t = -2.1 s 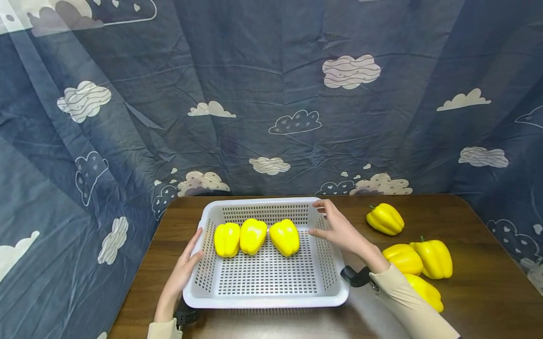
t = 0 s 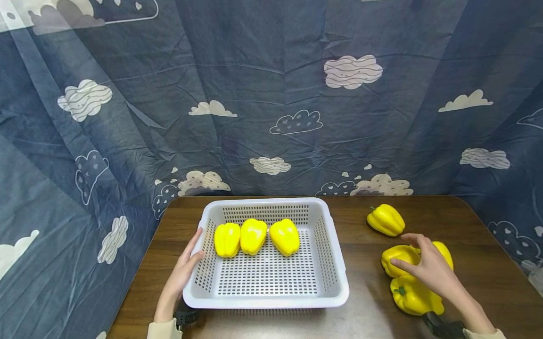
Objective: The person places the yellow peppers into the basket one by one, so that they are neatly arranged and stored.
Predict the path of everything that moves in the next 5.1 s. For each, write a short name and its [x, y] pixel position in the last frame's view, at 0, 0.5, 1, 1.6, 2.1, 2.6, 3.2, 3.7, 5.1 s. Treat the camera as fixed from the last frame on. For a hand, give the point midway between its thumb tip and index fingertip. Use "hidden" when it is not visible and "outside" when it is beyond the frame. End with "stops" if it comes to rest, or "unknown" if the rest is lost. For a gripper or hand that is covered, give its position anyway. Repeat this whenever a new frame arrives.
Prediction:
yellow bell pepper: [400, 260] [399, 260] [394, 258] [390, 258] [387, 254] [378, 244] [363, 234] [341, 230] [274, 245]
right hand: [403, 247] [402, 252] [396, 254] [395, 256] [392, 250] [383, 239] [370, 229] [348, 227] [280, 242]

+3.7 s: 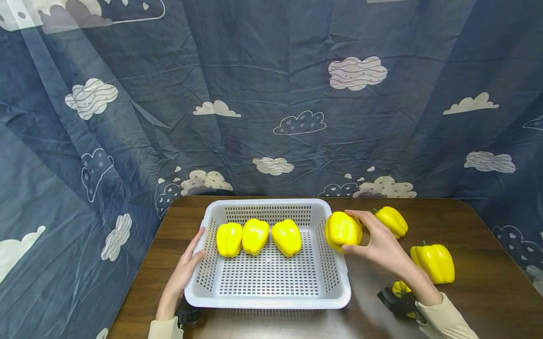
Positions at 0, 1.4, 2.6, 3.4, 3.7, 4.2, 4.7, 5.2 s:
yellow bell pepper: [344, 232] [276, 245] [231, 265] [222, 277] stops
right hand: [350, 229] [281, 242] [238, 260] [228, 272] [229, 273] [232, 268] [242, 259] [265, 247]

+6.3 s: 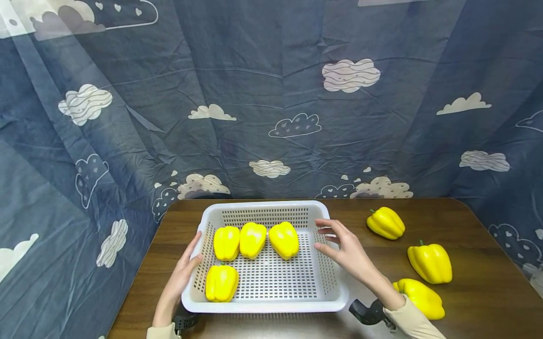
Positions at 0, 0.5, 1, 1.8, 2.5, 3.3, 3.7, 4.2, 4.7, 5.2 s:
yellow bell pepper: [386, 223] [386, 223] [386, 223] [384, 223] [382, 224] [383, 227] [380, 229] [379, 229] [375, 224] [367, 218]
right hand: [321, 232] [349, 226] [378, 220] [396, 217] [393, 222] [392, 223] [387, 225] [386, 227] [382, 221] [375, 214]

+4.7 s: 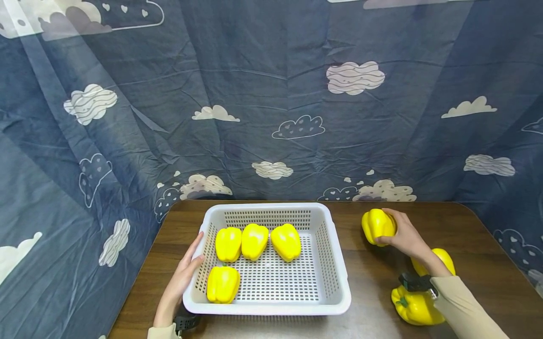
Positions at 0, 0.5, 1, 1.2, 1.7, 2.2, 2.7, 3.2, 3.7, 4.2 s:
yellow bell pepper: [378, 227] [370, 221] [359, 219] [353, 220] [333, 226] [312, 235] [286, 249] [265, 261] [255, 270] [251, 278]
right hand: [385, 224] [378, 217] [370, 215] [365, 216] [342, 222] [323, 231] [296, 244] [276, 256] [265, 265] [260, 272]

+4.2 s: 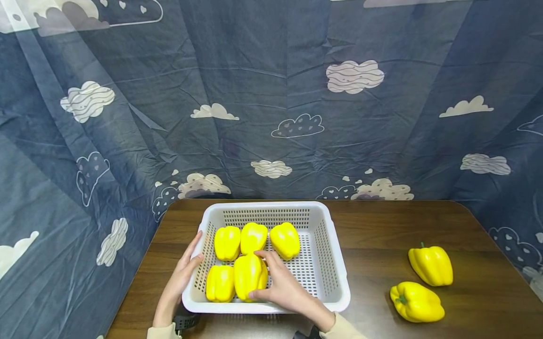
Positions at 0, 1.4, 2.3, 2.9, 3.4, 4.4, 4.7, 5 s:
right hand: [260, 271] [267, 272] [309, 247] [341, 237] [375, 234] [425, 237] [430, 242] [434, 245]

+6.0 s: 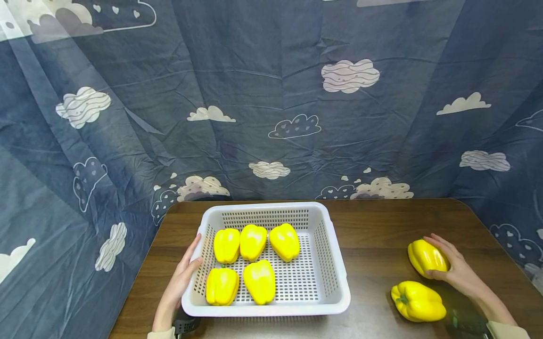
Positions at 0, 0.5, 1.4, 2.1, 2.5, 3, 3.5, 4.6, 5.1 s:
yellow bell pepper: [428, 259] [424, 250] [393, 233] [356, 233] [337, 238] [316, 247] [298, 257] [291, 270] [283, 279]
right hand: [430, 251] [428, 243] [399, 228] [363, 229] [344, 233] [322, 241] [304, 252] [295, 267] [287, 276]

